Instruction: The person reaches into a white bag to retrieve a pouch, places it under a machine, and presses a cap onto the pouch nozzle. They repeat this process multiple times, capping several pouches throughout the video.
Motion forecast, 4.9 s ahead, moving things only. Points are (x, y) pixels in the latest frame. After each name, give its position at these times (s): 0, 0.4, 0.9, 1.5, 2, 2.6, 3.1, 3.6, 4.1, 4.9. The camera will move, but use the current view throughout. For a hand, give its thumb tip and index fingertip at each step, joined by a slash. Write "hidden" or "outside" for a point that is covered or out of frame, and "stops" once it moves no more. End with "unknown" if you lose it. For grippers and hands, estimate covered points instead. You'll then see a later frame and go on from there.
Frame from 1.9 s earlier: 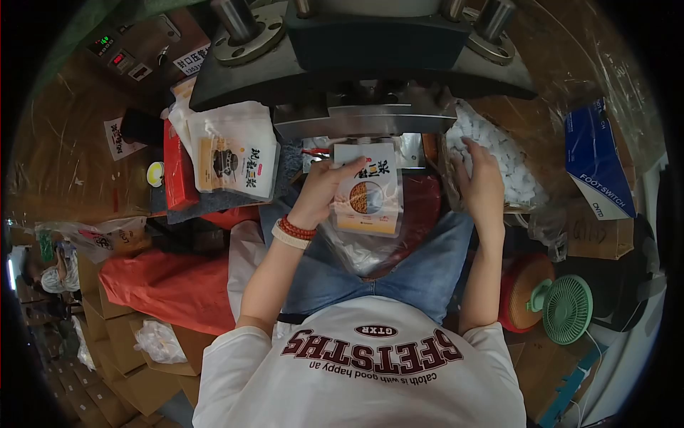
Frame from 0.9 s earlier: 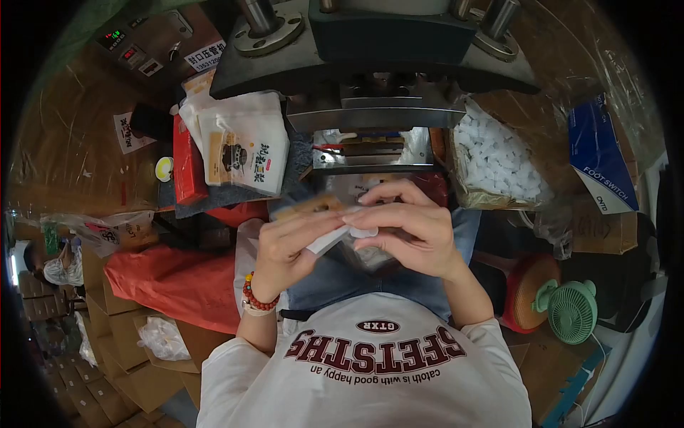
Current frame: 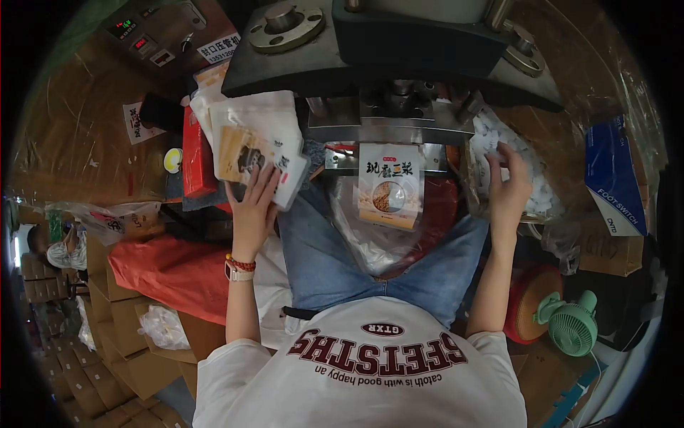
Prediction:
printed soy milk pouch: (260, 164) (313, 200) (388, 201) (386, 187) (386, 187) hidden hidden hidden hidden hidden
printed soy milk pouch: hidden (257, 157) (257, 157) (263, 166) (310, 211) (356, 211) (391, 188) (379, 193) (379, 193) hidden
printed soy milk pouch: hidden hidden hidden hidden (256, 155) (256, 155) (256, 155) (256, 155) (232, 151) (331, 213)
white plastic spout cap: (491, 148) (361, 214) (386, 148) hidden hidden hidden hidden hidden hidden hidden
white plastic spout cap: hidden hidden hidden (483, 149) (364, 214) (398, 216) hidden hidden hidden hidden
left hand: (269, 195)/(267, 170) (307, 219)/(321, 200) (383, 177)/(389, 177) (273, 202)/(271, 173) (312, 232)/(332, 211) (363, 231)/(381, 211) (379, 159)/(384, 162) (306, 147)/(288, 109) (273, 118)/(225, 104) (324, 236)/(344, 214)
right hand: (488, 161)/(493, 146) (371, 222)/(365, 195) (475, 174)/(485, 151) (475, 165)/(482, 148) (379, 237)/(367, 214) (414, 233)/(402, 206) (489, 161)/(495, 145) (479, 163)/(479, 148) (482, 167)/(486, 149) (393, 242)/(396, 224)

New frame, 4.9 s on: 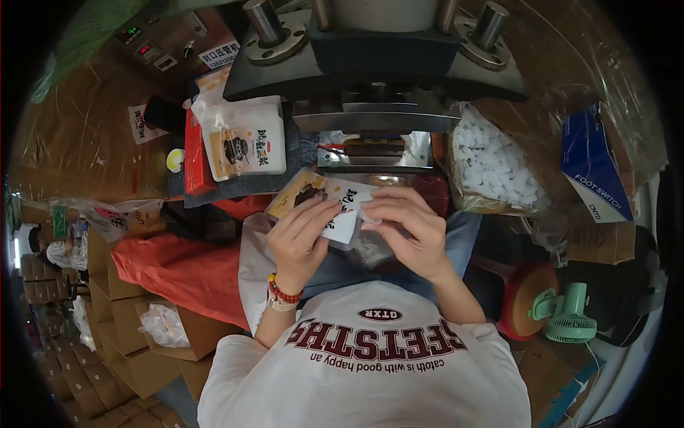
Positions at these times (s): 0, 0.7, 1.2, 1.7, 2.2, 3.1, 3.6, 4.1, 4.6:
printed soy milk pouch: (321, 205) (376, 185) (377, 187) (377, 187) (377, 187) hidden hidden hidden hidden
printed soy milk pouch: (246, 151) (246, 151) (265, 182) (326, 197) (341, 221) (368, 177) (368, 177) hidden hidden
printed soy milk pouch: hidden hidden (245, 151) (245, 151) (245, 151) (246, 154) (315, 209) (375, 178) (373, 176)
printed soy milk pouch: hidden hidden hidden hidden hidden hidden (248, 152) (248, 152) (262, 175)
white plastic spout cap: hidden hidden (464, 151) (380, 207) (380, 216) (374, 172) (370, 147) hidden hidden
white plastic spout cap: hidden hidden hidden hidden hidden (465, 168) (361, 225) hidden hidden
left hand: (314, 226)/(332, 205) (365, 161)/(371, 169) (266, 207)/(276, 188) (325, 223)/(341, 202) (343, 230)/(357, 215) (265, 185)/(252, 155) (310, 226)/(325, 209) (367, 158)/(374, 163) (271, 204)/(272, 183)
right hand: (376, 229)/(377, 212) (466, 167)/(467, 156) (469, 160)/(469, 143) (391, 218)/(388, 198) (390, 229)/(384, 206) (452, 172)/(463, 161) (358, 228)/(354, 209) (466, 172)/(468, 161) (451, 173)/(447, 163)

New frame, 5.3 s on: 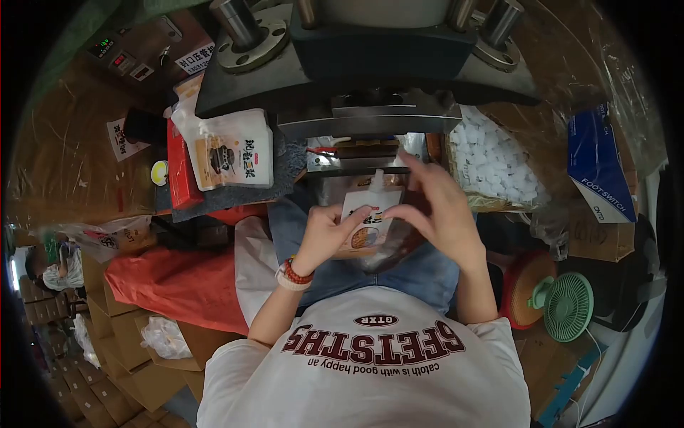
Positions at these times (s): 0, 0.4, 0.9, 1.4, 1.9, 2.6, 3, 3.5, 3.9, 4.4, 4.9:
printed soy milk pouch: (367, 223) (371, 187) (372, 185) hidden hidden hidden hidden hidden hidden hidden hidden
printed soy milk pouch: (233, 160) (233, 160) (256, 197) (320, 215) (376, 199) (370, 205) (370, 205) hidden hidden hidden hidden
printed soy milk pouch: hidden hidden (233, 162) (233, 162) (233, 162) (251, 198) (314, 212) (377, 220) (370, 187) (375, 189) (375, 189)
printed soy milk pouch: hidden hidden hidden hidden hidden (233, 161) (233, 161) (233, 161) (233, 161) (259, 200) (345, 228)
white plastic spout cap: hidden hidden hidden (380, 218) (371, 144) hidden hidden hidden hidden hidden hidden
white plastic spout cap: hidden hidden hidden hidden hidden hidden (439, 215) (375, 165) hidden hidden hidden
white plastic spout cap: hidden hidden hidden hidden hidden hidden hidden hidden hidden (490, 163) (376, 214)
left hand: (362, 213)/(362, 213) (343, 162)/(340, 160) (262, 216)/(270, 195) (317, 232)/(332, 209) (366, 177)/(373, 182) (258, 221)/(261, 197) (315, 234)/(328, 212) (373, 198)/(379, 201) (361, 172)/(357, 174) (271, 215)/(270, 201) (347, 235)/(356, 220)
right hand: (393, 211)/(400, 167) (462, 162)/(461, 142) (462, 165)/(462, 150) (393, 235)/(392, 217) (470, 163)/(479, 142) (464, 168)/(464, 155) (431, 231)/(440, 201) (432, 188)/(446, 155) (462, 165)/(467, 151) (474, 161)/(481, 154) (394, 240)/(382, 210)

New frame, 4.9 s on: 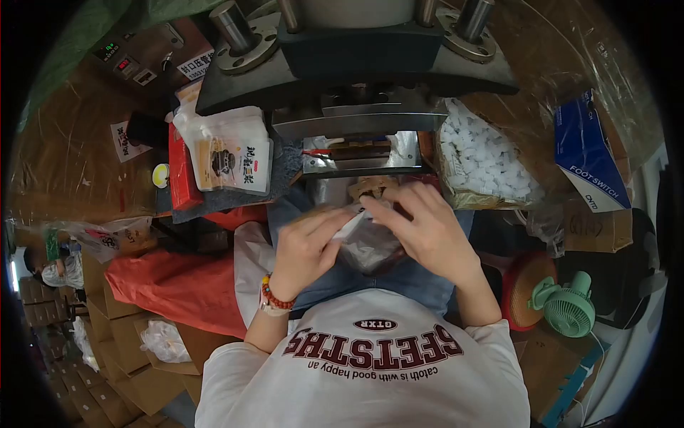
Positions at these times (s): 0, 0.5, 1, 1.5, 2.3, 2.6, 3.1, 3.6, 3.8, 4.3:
printed soy milk pouch: (337, 223) (365, 188) (363, 188) (363, 188) hidden hidden hidden hidden hidden hidden
printed soy milk pouch: (232, 164) (232, 164) (255, 199) (314, 228) (361, 186) (361, 186) (361, 186) hidden hidden hidden
printed soy milk pouch: hidden hidden (230, 160) (230, 160) (231, 162) (262, 203) (338, 223) (367, 218) (364, 187) (364, 194)
white plastic spout cap: hidden hidden (431, 171) (352, 212) hidden hidden hidden hidden hidden hidden
white plastic spout cap: hidden hidden hidden hidden (459, 166) (360, 215) (364, 214) (369, 178) (359, 143) hidden
left hand: (339, 231)/(348, 216) (354, 161)/(360, 166) (257, 222)/(262, 203) (319, 242)/(335, 216) (258, 192)/(245, 164) (267, 225)/(274, 207) (334, 235)/(347, 214) (362, 210)/(363, 209) (354, 166)/(361, 171) (277, 142)/(250, 114)
right hand: (384, 234)/(371, 204) (451, 162)/(452, 145) (420, 183)/(423, 158) (387, 233)/(347, 211) (447, 169)/(452, 154) (356, 230)/(356, 207) (378, 222)/(370, 202) (396, 198)/(399, 168) (442, 308)/(439, 292) (466, 400)/(462, 410)

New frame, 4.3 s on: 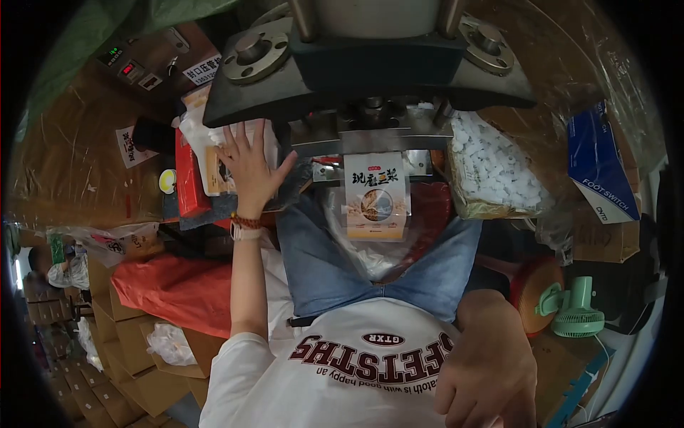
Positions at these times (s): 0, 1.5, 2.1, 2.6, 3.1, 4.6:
printed soy milk pouch: (237, 169) (279, 210) (338, 236) (376, 198) (374, 193) hidden
printed soy milk pouch: hidden (235, 171) (235, 171) (235, 171) (246, 198) (374, 201)
white plastic spout cap: hidden (414, 222) (384, 252) hidden hidden hidden
left hand: (287, 149)/(258, 121) (290, 234)/(291, 211) (330, 254)/(351, 236) (364, 175)/(371, 184) (270, 222)/(263, 195) (372, 167)/(380, 168)
right hand: (475, 413)/(471, 424) (407, 234)/(415, 205) (379, 264)/(395, 216) (468, 159)/(472, 142) (479, 161)/(483, 144) (465, 168)/(466, 155)

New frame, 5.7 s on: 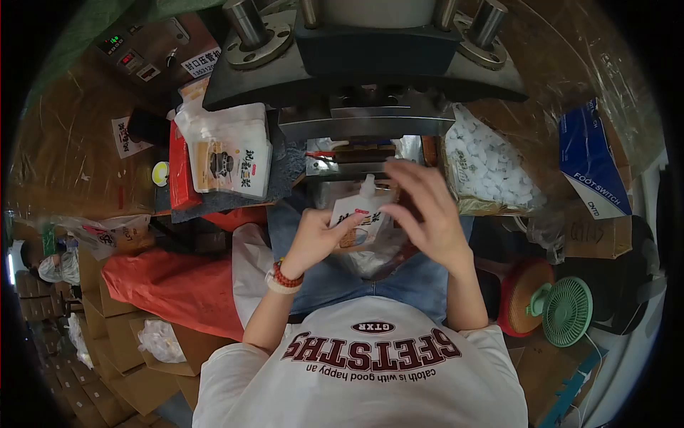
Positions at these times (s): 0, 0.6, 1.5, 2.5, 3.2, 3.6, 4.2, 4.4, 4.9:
printed soy milk pouch: (360, 217) (372, 201) (372, 201) hidden hidden hidden hidden hidden hidden
printed soy milk pouch: (231, 167) (231, 167) (321, 202) (367, 193) (360, 203) stops
stack of printed pouches: (227, 148) (227, 148) (227, 148) (227, 148) (227, 148) (227, 148) (208, 150) (210, 150) (182, 151)
left hand: (355, 226)/(355, 214) (287, 173)/(262, 149) (323, 227)/(335, 204) (362, 161)/(368, 170) outside outside outside outside (208, 178)/(183, 157)
right hand: (390, 206)/(391, 172) (465, 163)/(469, 149) (475, 163)/(480, 138) (450, 216)/(446, 207) (389, 255)/(384, 246) (262, 190)/(290, 149) (249, 142)/(246, 108) (251, 144)/(261, 111) (470, 172)/(472, 160)

